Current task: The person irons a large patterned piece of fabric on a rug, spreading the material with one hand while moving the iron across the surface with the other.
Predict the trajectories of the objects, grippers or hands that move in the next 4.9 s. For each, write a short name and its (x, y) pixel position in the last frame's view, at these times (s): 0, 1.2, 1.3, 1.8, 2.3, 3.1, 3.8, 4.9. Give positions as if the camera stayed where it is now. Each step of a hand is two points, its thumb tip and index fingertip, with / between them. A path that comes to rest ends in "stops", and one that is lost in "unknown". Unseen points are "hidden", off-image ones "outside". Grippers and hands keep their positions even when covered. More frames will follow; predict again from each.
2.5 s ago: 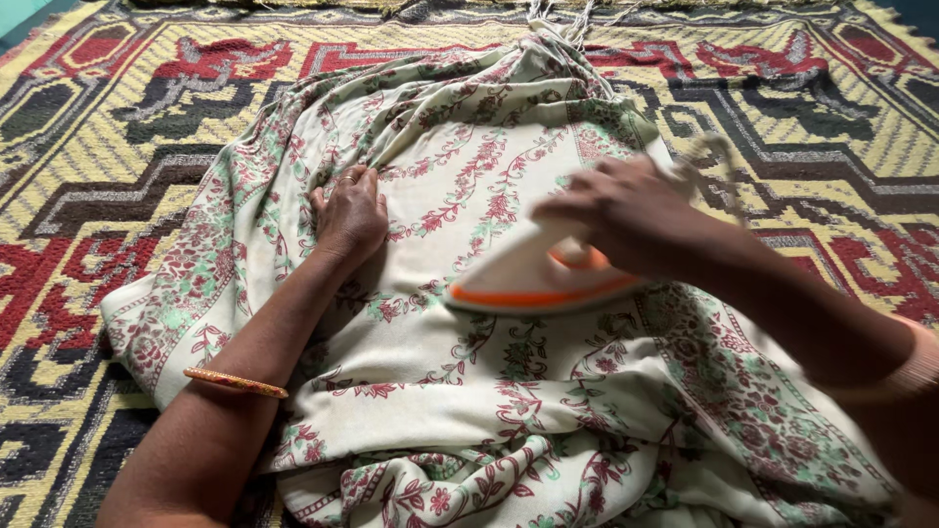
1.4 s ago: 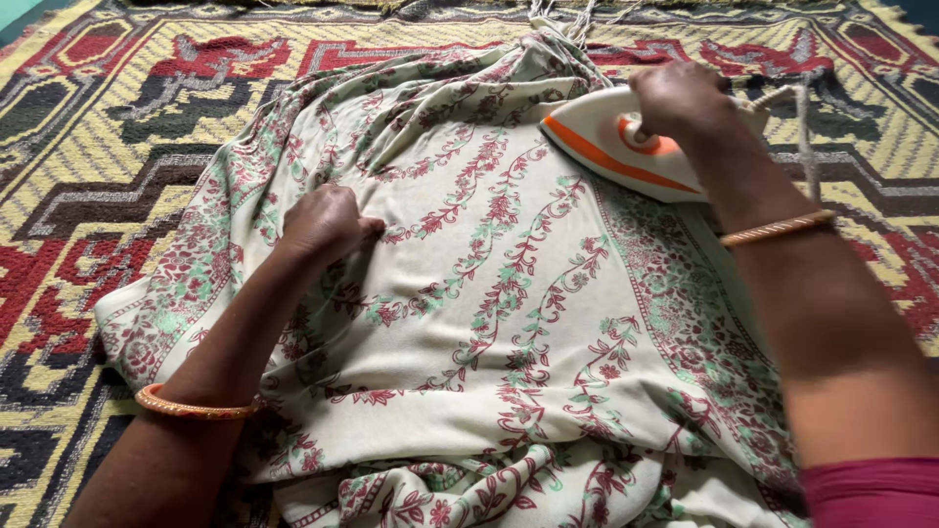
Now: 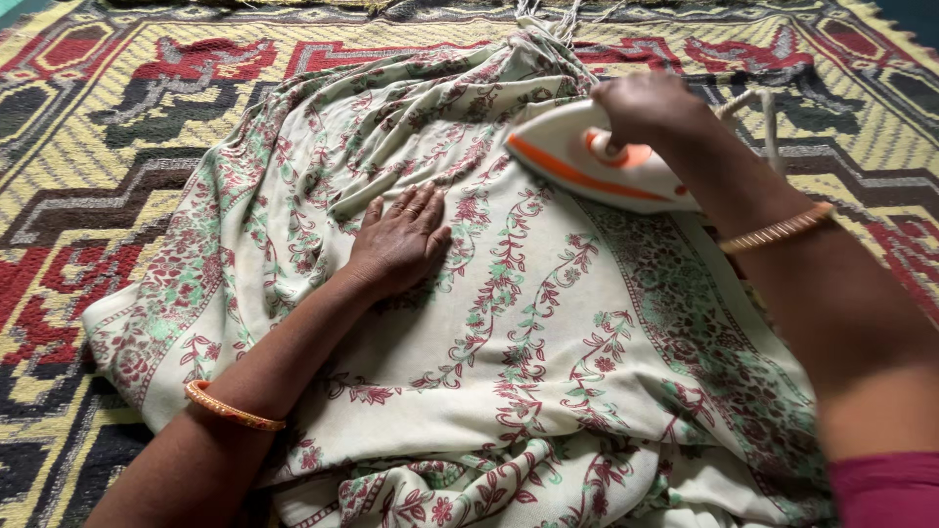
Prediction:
white and orange iron: (605, 155) (680, 187) (664, 159) (649, 132) (647, 126) (746, 296) (648, 163) (682, 268)
pale green floral fabric: (455, 301) (458, 290) (462, 287) (483, 258) (443, 286) (507, 309) (479, 284) (468, 316)
left hand: (450, 229)/(439, 191) (442, 224)/(433, 188) (444, 226)/(435, 190) (547, 298)/(549, 290) (801, 357)/(812, 350) (407, 253)/(383, 219) (409, 247)/(404, 215) (410, 243)/(405, 209)
right hand: (609, 153)/(600, 114) (681, 153)/(666, 123) (657, 122)/(653, 97) (643, 99)/(642, 63) (630, 92)/(632, 61) (745, 275)/(723, 226) (652, 154)/(642, 116) (688, 248)/(665, 215)

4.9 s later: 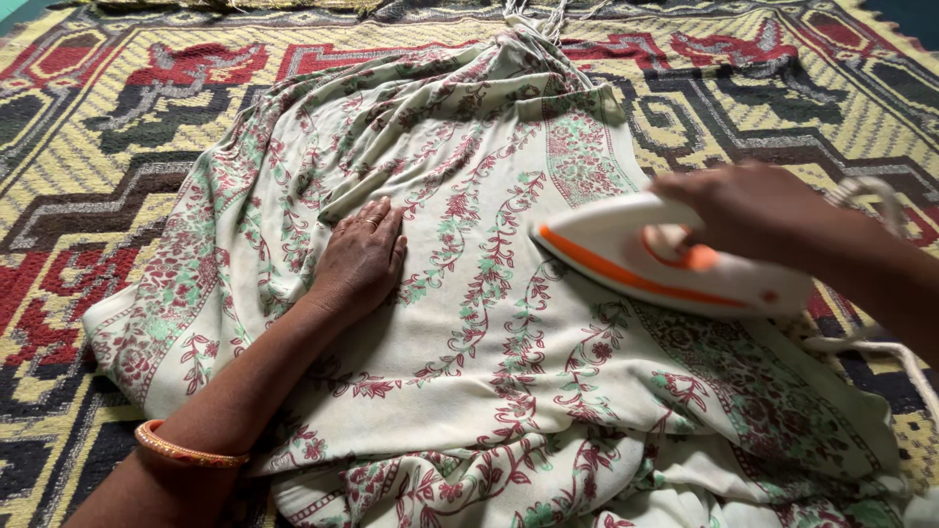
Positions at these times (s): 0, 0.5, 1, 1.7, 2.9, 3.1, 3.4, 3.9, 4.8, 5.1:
white and orange iron: (668, 257) (590, 141) (627, 149) (551, 293) (617, 137) (581, 146) (522, 191) (622, 313) (590, 144) (545, 163)
right hand: (673, 237)/(649, 205) (592, 140)/(587, 102) (635, 145)/(632, 101) (550, 261)/(533, 251) (626, 135)/(620, 87) (591, 140)/(586, 99) (535, 189)/(505, 141) (638, 285)/(598, 261) (602, 139)/(591, 90) (558, 159)/(537, 111)

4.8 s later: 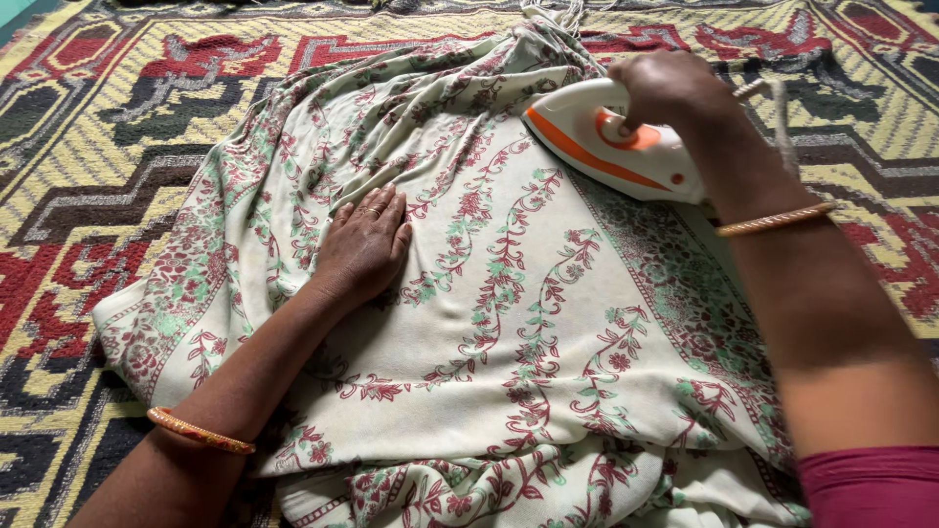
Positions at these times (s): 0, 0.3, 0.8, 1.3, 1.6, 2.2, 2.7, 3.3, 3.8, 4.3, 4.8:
white and orange iron: (613, 141) (568, 160) (587, 310) (686, 223) (646, 145) (760, 125) (765, 118) stops
pale green floral fabric: (458, 293) (458, 293) (458, 293) (458, 293) (458, 293) (458, 293) (470, 302) (491, 328) (504, 360) (509, 310) (489, 312)
left hand: (406, 227)/(398, 192) (404, 224)/(396, 189) (396, 220)/(395, 192) (398, 218)/(396, 189) (394, 219)/(393, 189) (394, 219)/(392, 193) (233, 213)/(218, 193) (72, 394)/(63, 368) (186, 203)/(185, 197) (385, 130)/(390, 133) (281, 115)/(255, 79)
right hand: (623, 135)/(613, 84) (578, 155)/(557, 106) (598, 273)/(581, 265) (699, 197)/(672, 167) (650, 139)/(638, 86) (696, 97)/(722, 80) (673, 164)/(682, 168) (830, 367)/(784, 344) (830, 117)/(804, 114) (633, 97)/(629, 96) (622, 94)/(642, 75)

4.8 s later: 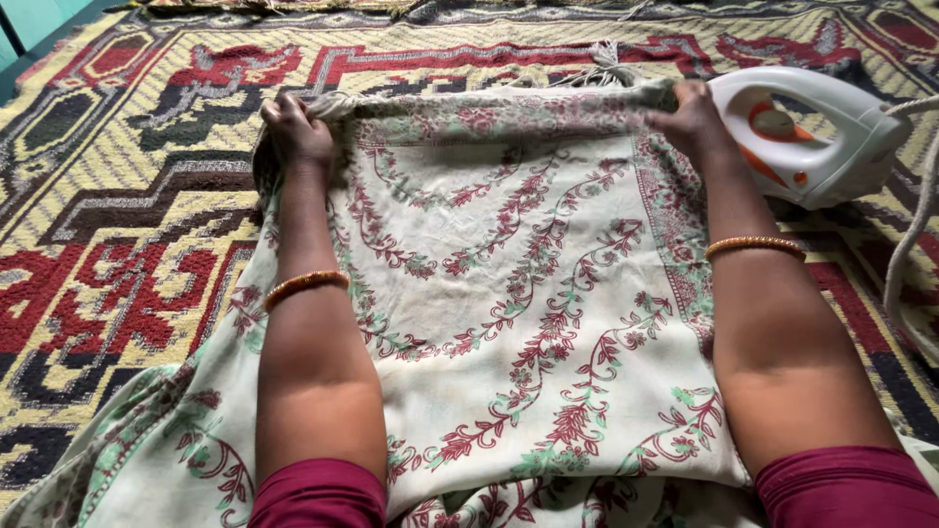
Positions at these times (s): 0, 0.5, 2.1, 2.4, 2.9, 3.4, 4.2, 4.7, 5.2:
white and orange iron: (801, 135) (801, 135) (889, 129) (893, 338) (785, 236) (745, 191) (813, 248) (745, 169) (843, 376)
pale green floral fabric: (506, 330) (503, 329) (512, 316) (529, 331) (518, 321) stops
left hand: (307, 129)/(283, 94) (450, 100)/(460, 102) (775, 471)/(803, 422) (533, 280)/(525, 229) (457, 220)/(431, 186) (453, 220)/(426, 185) (443, 234)/(416, 194) stops
right hand: (646, 114)/(666, 95) (563, 88)/(555, 104) (910, 78)/(937, 17) (896, 308)/(887, 238) (793, 198)/(784, 147) (730, 156)/(723, 101) (812, 217)/(809, 157) (730, 140)/(732, 96) (828, 345)/(803, 261)

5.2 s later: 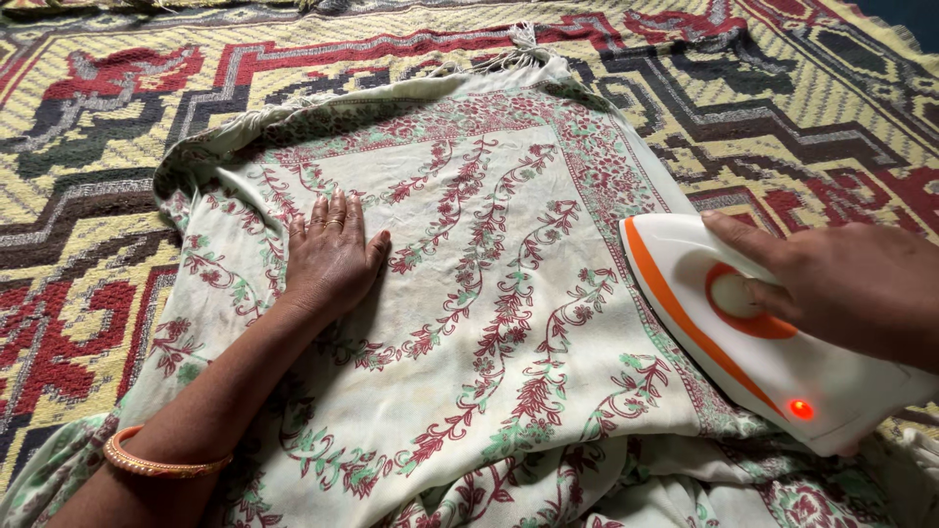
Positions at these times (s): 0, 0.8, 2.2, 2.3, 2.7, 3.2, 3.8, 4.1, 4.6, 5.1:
white and orange iron: (763, 323) (617, 135) (643, 114) (655, 127) (778, 274) (822, 302) (865, 352) (751, 241) (709, 155) (728, 167)
right hand: (748, 296)/(720, 221) (597, 115)/(593, 65) (628, 95)/(624, 49) (639, 102)/(633, 60) (783, 250)/(761, 188) (828, 270)/(782, 204) (861, 315)/(808, 249) (746, 220)/(720, 158) (679, 141)/(685, 76) (709, 144)/(694, 93)

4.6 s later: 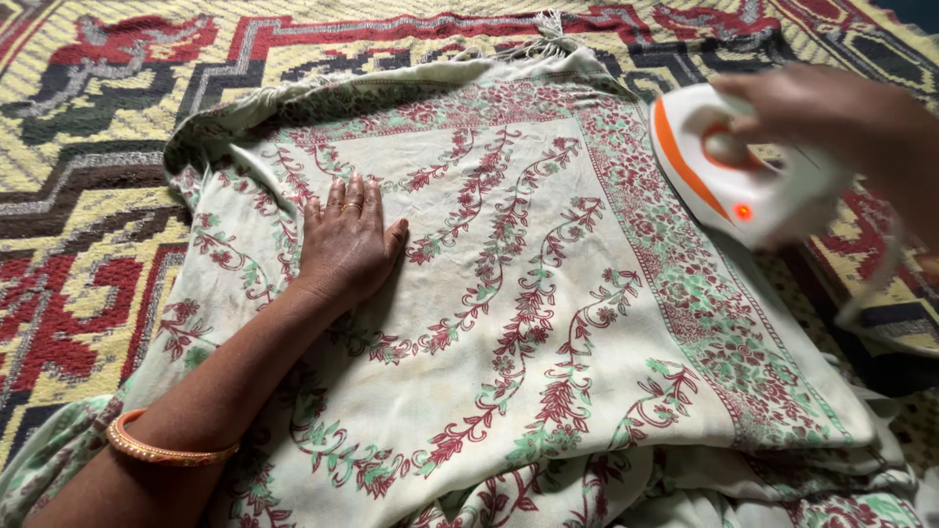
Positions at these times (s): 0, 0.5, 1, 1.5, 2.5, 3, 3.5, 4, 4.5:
white and orange iron: (741, 164) (759, 177) (797, 258) (763, 244) (686, 294) (595, 183) (568, 163) (609, 281) (538, 143)
right hand: (711, 147)/(721, 81) (741, 152)/(729, 99) (791, 251)/(765, 158) (760, 220)/(760, 190) (657, 267)/(658, 190) (572, 128)/(573, 101) (553, 129)/(527, 77) (594, 237)/(574, 173) (507, 102)/(502, 51)

